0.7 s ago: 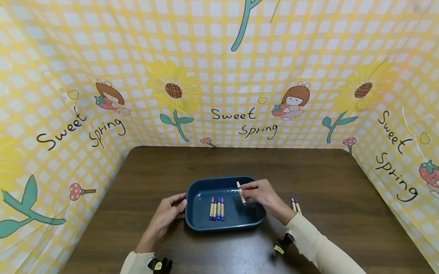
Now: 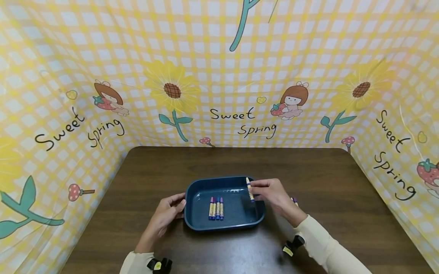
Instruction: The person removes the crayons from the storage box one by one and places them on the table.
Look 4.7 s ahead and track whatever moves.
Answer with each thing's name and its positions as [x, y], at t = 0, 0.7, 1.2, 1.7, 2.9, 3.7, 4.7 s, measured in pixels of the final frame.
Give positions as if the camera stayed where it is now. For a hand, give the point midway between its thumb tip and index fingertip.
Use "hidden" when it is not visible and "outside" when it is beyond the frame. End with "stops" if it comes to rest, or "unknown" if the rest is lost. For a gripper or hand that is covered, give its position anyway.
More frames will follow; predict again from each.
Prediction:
cream-tipped crayon: [250, 190] [262, 189] [270, 189] [280, 190] [304, 197] [307, 203] [305, 206]
right hand: [241, 186] [252, 184] [261, 184] [271, 186] [294, 192] [297, 199] [294, 202]

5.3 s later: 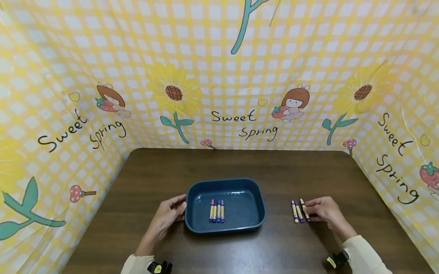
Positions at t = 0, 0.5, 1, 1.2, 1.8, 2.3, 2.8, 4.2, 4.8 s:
right hand: [295, 207] [295, 208] [296, 207] [297, 207] [300, 201] [294, 192] [287, 186] [244, 178] [226, 184]

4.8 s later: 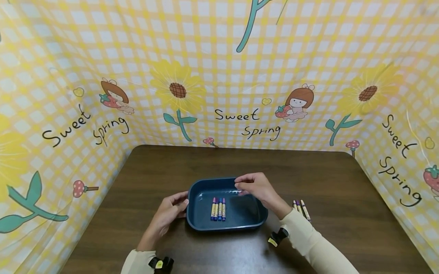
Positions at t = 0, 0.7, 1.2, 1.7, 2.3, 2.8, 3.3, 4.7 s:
right hand: [228, 183] [218, 194] [220, 199] [218, 201] [217, 204] stops

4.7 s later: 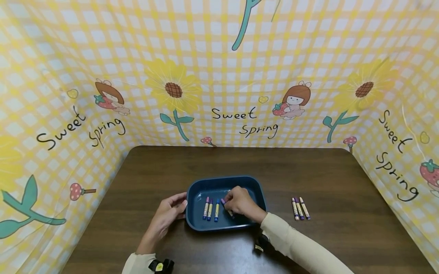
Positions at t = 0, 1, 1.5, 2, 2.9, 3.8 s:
purple crayon: hidden [235, 201] [241, 199] [250, 192] [274, 189] [297, 193]

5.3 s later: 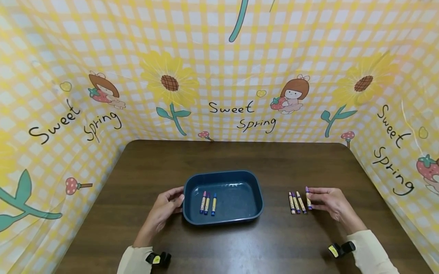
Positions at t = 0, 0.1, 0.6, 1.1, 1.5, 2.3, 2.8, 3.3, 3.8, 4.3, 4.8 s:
right hand: [297, 192] [297, 193] [297, 196] [296, 197] [296, 198] [297, 197] [301, 188] [299, 181] [293, 178] [284, 176] [279, 173]

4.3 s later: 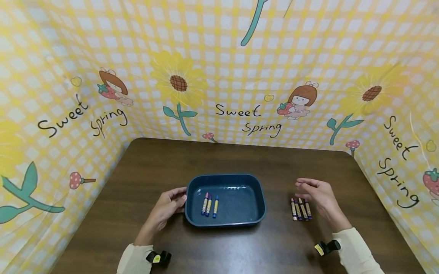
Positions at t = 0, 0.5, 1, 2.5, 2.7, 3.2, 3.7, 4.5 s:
right hand: [288, 181] [283, 178] [270, 174] [225, 180] [220, 183] [211, 189] [208, 192] [212, 196]

